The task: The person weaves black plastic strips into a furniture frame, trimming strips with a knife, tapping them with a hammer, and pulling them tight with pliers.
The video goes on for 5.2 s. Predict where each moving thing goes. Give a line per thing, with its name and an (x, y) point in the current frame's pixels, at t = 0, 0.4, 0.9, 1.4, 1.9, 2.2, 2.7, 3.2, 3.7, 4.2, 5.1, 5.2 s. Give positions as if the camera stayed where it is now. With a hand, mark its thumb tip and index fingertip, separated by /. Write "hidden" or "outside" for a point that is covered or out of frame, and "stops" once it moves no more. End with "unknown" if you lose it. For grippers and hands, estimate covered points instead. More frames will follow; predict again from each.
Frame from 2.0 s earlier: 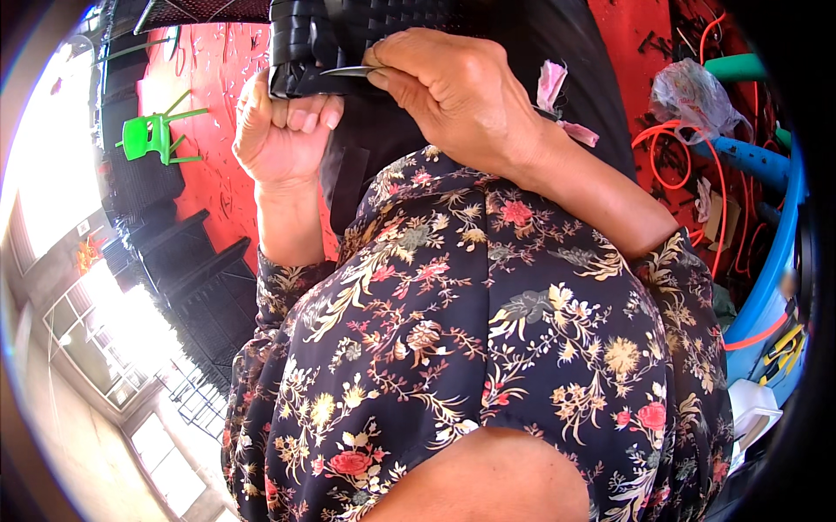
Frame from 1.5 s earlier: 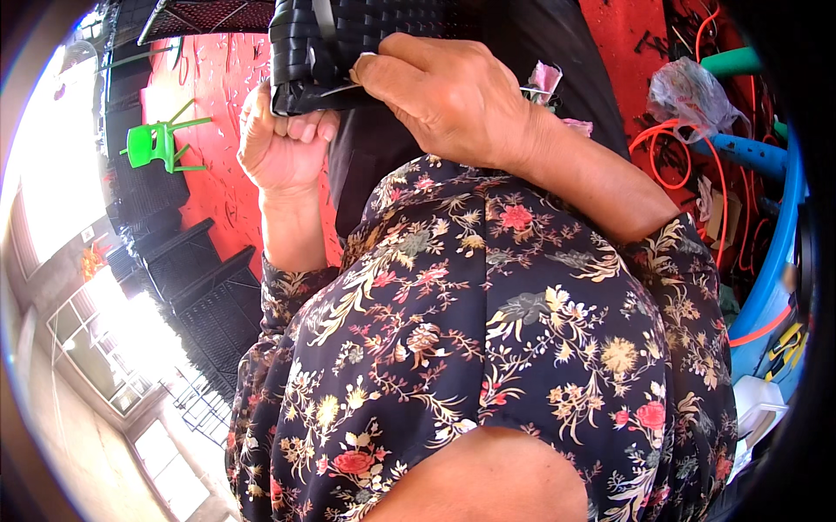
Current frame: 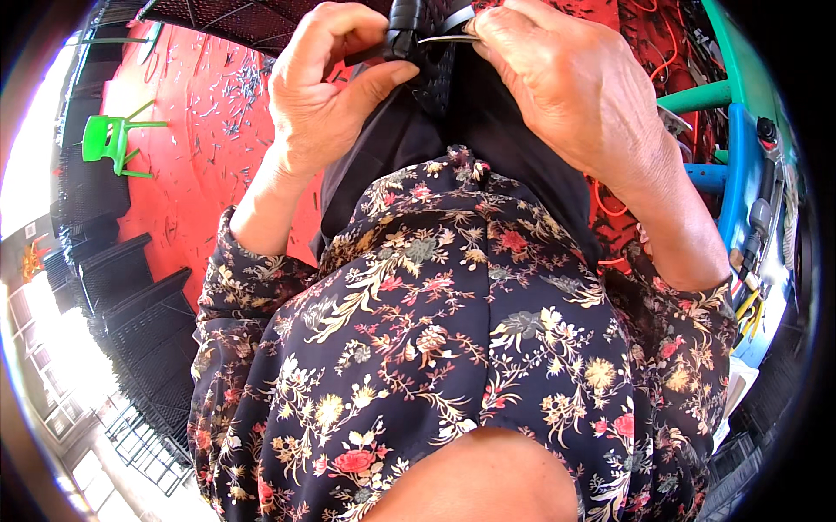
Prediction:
black woven furniture frame: (411, 29) (430, 24) (448, 49) (442, 37) (425, 46) (419, 43) (417, 37) (427, 22) (430, 10) (455, 19) (499, 26) (500, 26)
metal weaving knife with cloth tassel: (455, 39) (462, 20) (479, 39) (472, 52) (457, 54) (454, 40) (514, 37) (524, 29) (501, 90) (552, 66) (608, 87) (607, 90)
left hand: (397, 71)/(369, 17) (438, 70)/(386, 44) (457, 78)/(452, 33) (444, 67)/(411, 22) (377, 28)/(384, 71) (360, 32)/(369, 67) (386, 32)/(384, 60) (383, 10)/(372, 68) (391, 22)/(400, 63) (428, 39)/(430, 85) (479, 75)/(452, 128) (481, 75)/(454, 128)
right hand: (509, 60)/(510, 48) (525, 47)/(534, 26) (544, 46)/(542, 39) (522, 84)/(521, 56) (505, 69)/(508, 54) (516, 48)/(505, 38) (439, 55)/(466, 27) (460, 38)/(471, 5) (518, 122)/(516, 97) (616, 93)/(581, 45) (711, 115)/(636, 47) (704, 120)/(632, 52)

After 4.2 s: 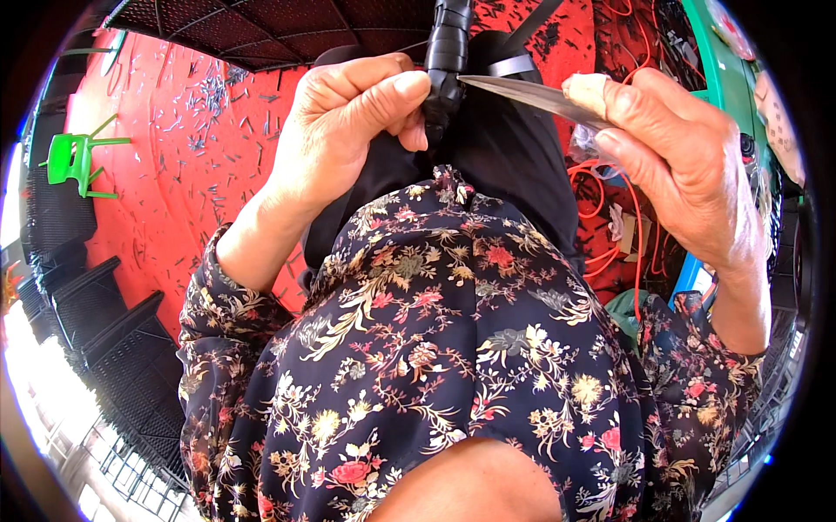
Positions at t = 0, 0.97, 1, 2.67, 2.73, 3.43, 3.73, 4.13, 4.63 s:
black woven furniture frame: (448, 46) (503, 63) (505, 62) (458, 76) (457, 71) (432, 83) (431, 75) (449, 102) (485, 85)
metal weaving knife with cloth tassel: (549, 100) (612, 132) (609, 135) (547, 151) (546, 151) (505, 138) (512, 155) (611, 104) (589, 61)
left hand: (418, 70)/(418, 120) (483, 124)/(446, 176) (484, 123)/(448, 176) (381, 161)/(414, 88) (372, 160)/(412, 75) (337, 150)/(368, 69) (357, 135)/(353, 134) (412, 134)/(392, 152) (480, 125)/(429, 153)
right hand: (612, 129)/(582, 80) (710, 161)/(648, 96) (703, 167)/(643, 100) (615, 174)/(574, 120) (611, 172)/(572, 119) (565, 161)/(533, 108) (549, 174)/(524, 123) (632, 183)/(618, 96) (539, 100)/(548, 15)

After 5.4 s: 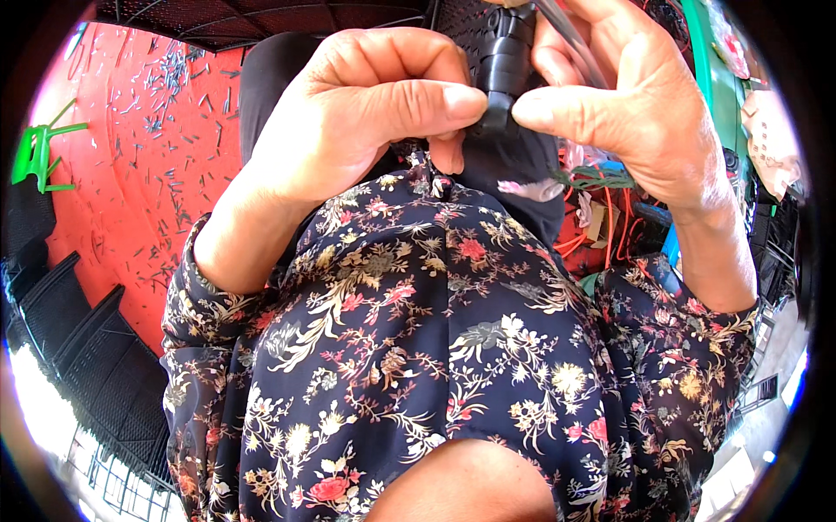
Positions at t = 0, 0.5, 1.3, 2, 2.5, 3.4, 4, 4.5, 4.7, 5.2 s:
black woven furniture frame: (496, 52) (485, 49) (480, 57) (481, 38) (464, 54) (446, 54) (410, 37) (383, 41) (380, 37) (372, 53)
metal weaving knife with cloth tassel: (572, 42) (553, 41) (556, 44) (528, 49) (589, 104) (523, 104) (456, 79) (445, 78) (445, 77) (470, 26)
black plastic strip: (526, 33) (526, 33) (526, 33) (526, 33) (526, 33) (490, 80) (409, 54) (383, 36) (387, 37) (405, 11)
left hand: (476, 86)/(434, 129) (461, 87)/(433, 125) (450, 86)/(438, 119) (422, 60)/(409, 100) (412, 65)/(410, 99) (376, 59)/(354, 103) (360, 84)/(310, 47) (338, 53)/(271, 51) (338, 48)/(273, 51) (303, 52)/(267, 69)
right hand: (513, 100)/(494, 2) (496, 91)/(485, 6) (498, 69)/outside (432, 121)/outside (557, 109)/(550, 71) (496, 84)/(480, 80) (419, 53)/(417, 60) (395, 25)/(402, 37) (402, 24)/(406, 37) (417, 5)/(427, 26)

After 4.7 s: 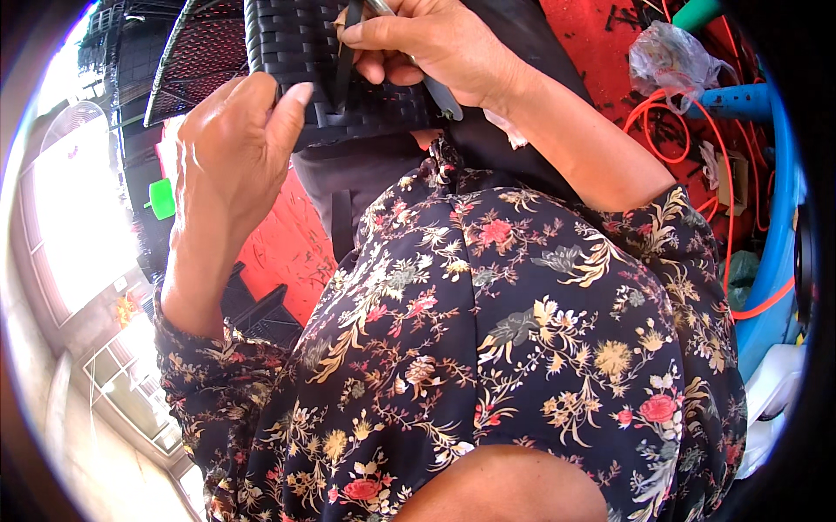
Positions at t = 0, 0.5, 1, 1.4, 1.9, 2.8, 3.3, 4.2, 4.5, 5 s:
black woven furniture frame: (324, 65) (327, 79) (321, 74) (283, 99) (271, 108) (315, 98) (311, 89) (354, 67) (379, 58) (362, 67)
metal weaving knife with cloth tassel: (413, 55) (374, 13) (426, 50) (358, 36) (366, 77) (388, 44) (373, 48) (472, 28) (530, 39) (480, 45)
black plastic strip: (347, 50) (325, 34) (362, 60) (316, 63) (299, 61) (318, 61) (333, 48) (436, 2) outside (476, 1)
left hand: (299, 94)/(252, 128) (276, 113)/(257, 140) (263, 151)/(261, 158) (261, 179)/(248, 194) (256, 185)/(243, 194) (308, 124)/(292, 157) (296, 144)/(312, 171) (343, 108)/(368, 138) (377, 87)/(398, 128) (379, 89)/(372, 145)
right hand: (342, 38)/(353, 45) (317, 33)/(336, 42) (371, 23)/(376, 26) (302, 91)/(319, 101) (288, 55)/(291, 57) (329, 87)/(324, 79) (332, 101)/(317, 99) (425, 43)/(419, 44) (496, 64)/(480, 44) (450, 78)/(432, 61)

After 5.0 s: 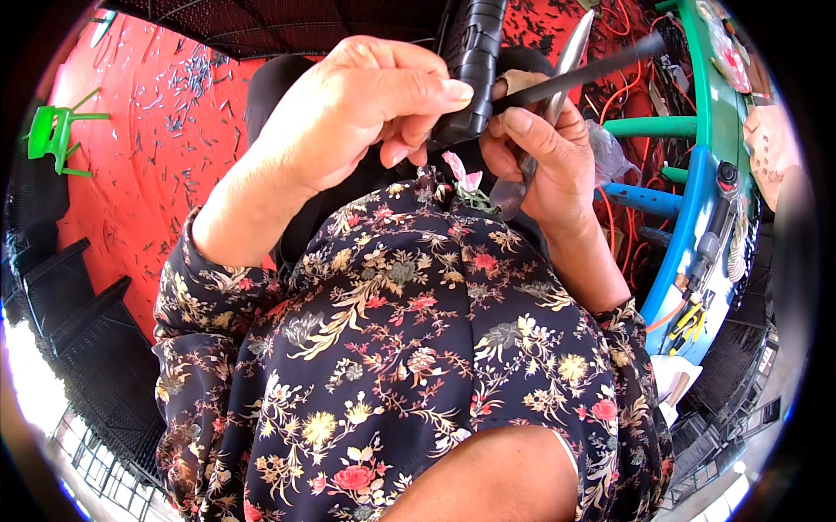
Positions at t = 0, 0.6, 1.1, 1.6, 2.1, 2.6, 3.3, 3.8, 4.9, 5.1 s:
black woven furniture frame: (473, 59) (473, 44) (491, 52) (482, 53) (461, 62) (423, 54) (398, 47) (374, 32) (395, 46) (386, 47)
metal weaving knife with cloth tassel: (551, 104) (553, 48) (564, 62) (537, 75) (535, 103) (504, 100) (465, 99) (464, 76) (616, 68) (515, 63)
black plastic strip: (575, 78) (587, 60) (609, 76) (550, 70) (520, 78) (481, 57) (405, 31) (424, 30) (417, 29) (417, 29)
left hand: (471, 85)/(419, 130) (478, 78)/(453, 109) (479, 107)/(446, 101) (494, 118)/(419, 133) (407, 101)/(373, 126) (388, 142)/(313, 121) (352, 102)/(308, 119) (344, 125)/(318, 132) (390, 143)/(341, 67) (394, 134)/(355, 80)
right hand: (509, 112)/(497, 89) (513, 92)/(507, 72) (514, 102)/(516, 95) (481, 103)/(483, 107) (509, 81)/(501, 85) (470, 73)/(459, 69) (426, 100)/(424, 99) (410, 103)/(399, 60) (527, 96)/(524, 52) (434, 75)/(437, 43)

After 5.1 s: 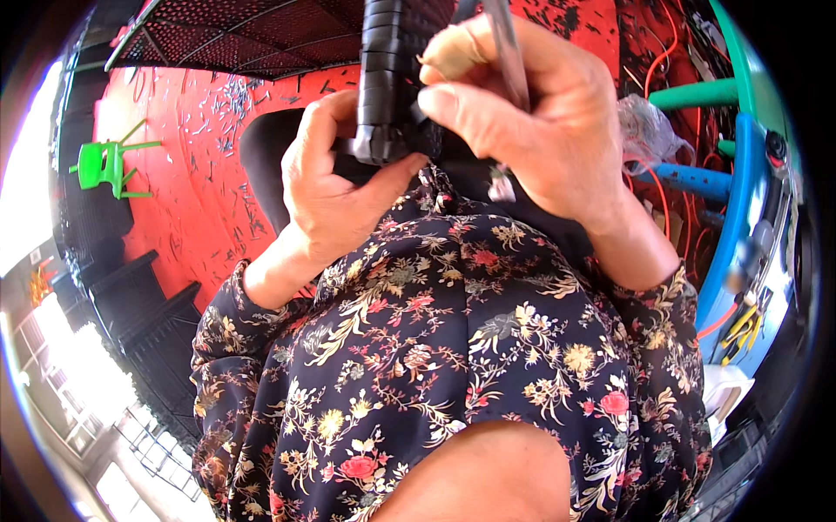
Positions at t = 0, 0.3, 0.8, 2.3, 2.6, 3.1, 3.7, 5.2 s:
black woven furniture frame: (392, 72) (387, 66) (375, 70) (398, 73) (388, 75) outside (449, 12) (379, 16)
metal weaving knife with cloth tassel: (512, 68) (486, 84) (429, 109) (453, 161) (454, 162) (640, 137) (732, 290) hidden
left hand: (417, 158)/(369, 110) (405, 158)/(386, 103) (387, 154)/(371, 125) (350, 114)/(346, 119) (350, 119)/(349, 123) (293, 116)/(321, 101) (409, 23)/(416, 32) (532, 107)/(512, 118)
right hand: (430, 98)/(424, 64) (436, 127)/(434, 121) (411, 154)/(412, 140) (451, 192)/(442, 178) (447, 195)/(432, 180) (600, 147)/(606, 108) (711, 290)/(716, 293) (566, 93)/(574, 70)

